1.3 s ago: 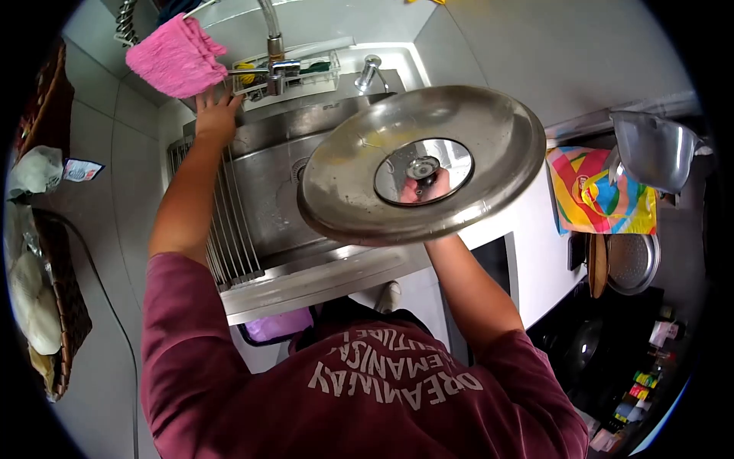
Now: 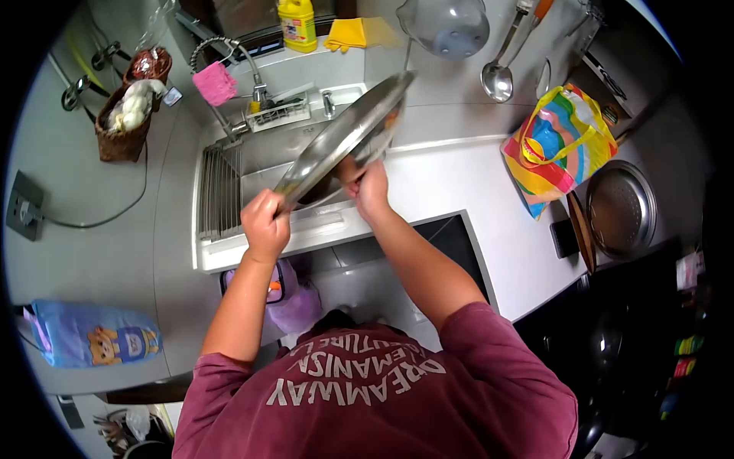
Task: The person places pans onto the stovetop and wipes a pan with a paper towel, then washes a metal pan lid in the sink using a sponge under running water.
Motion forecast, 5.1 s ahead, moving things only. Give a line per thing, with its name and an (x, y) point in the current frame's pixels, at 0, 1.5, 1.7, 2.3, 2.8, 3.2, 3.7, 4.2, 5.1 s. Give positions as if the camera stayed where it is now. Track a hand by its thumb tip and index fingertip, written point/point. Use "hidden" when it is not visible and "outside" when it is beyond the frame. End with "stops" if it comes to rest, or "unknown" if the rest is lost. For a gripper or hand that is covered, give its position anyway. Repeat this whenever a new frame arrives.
large steel pan lid with black knob: (346, 140) (576, 243) (639, 236) (631, 230) (634, 220) (648, 262) (593, 247) (604, 232) (603, 248)
round wooden cutting board: (581, 232) (581, 232) (581, 232) (581, 232) (589, 218) (604, 209) (614, 224) (627, 204) (607, 202)
left hand: (290, 199)/(283, 204) (569, 213)/(564, 211) (633, 201)/(635, 195) (596, 209)/(598, 192) (589, 224)/(592, 223) (615, 212)/(619, 215) (628, 206)/(619, 216) (635, 176)/(635, 180) (592, 188)/(600, 185)
right hand: (369, 159)/(358, 164) (588, 285)/(576, 281) (628, 288)/(623, 281) (615, 243)/(609, 250) (629, 259)/(626, 258) (635, 298)/(631, 292) (583, 249)/(586, 250) (589, 232)/(590, 241) (592, 265)/(592, 272)

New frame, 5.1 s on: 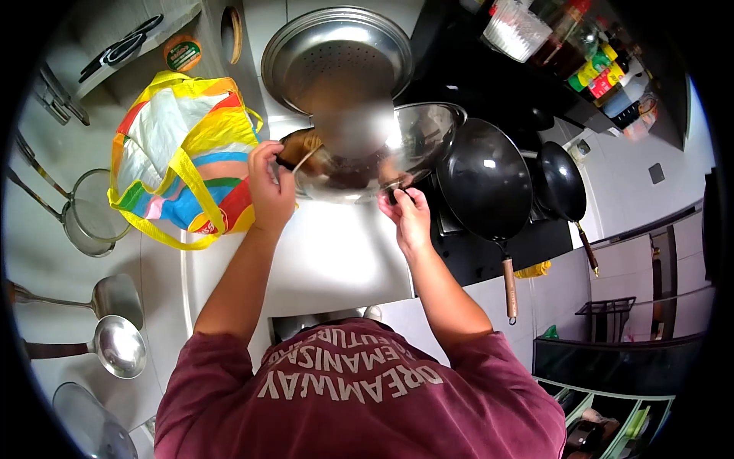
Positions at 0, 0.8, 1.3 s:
large steel pan lid with black knob: (378, 155) (403, 86) (363, 72)
left hand: (281, 167)/(282, 149) (310, 167)/(307, 149) (315, 167)/(310, 144)
right hand: (395, 191)/(403, 189) (459, 135)/(449, 141) (369, 115)/(381, 123)

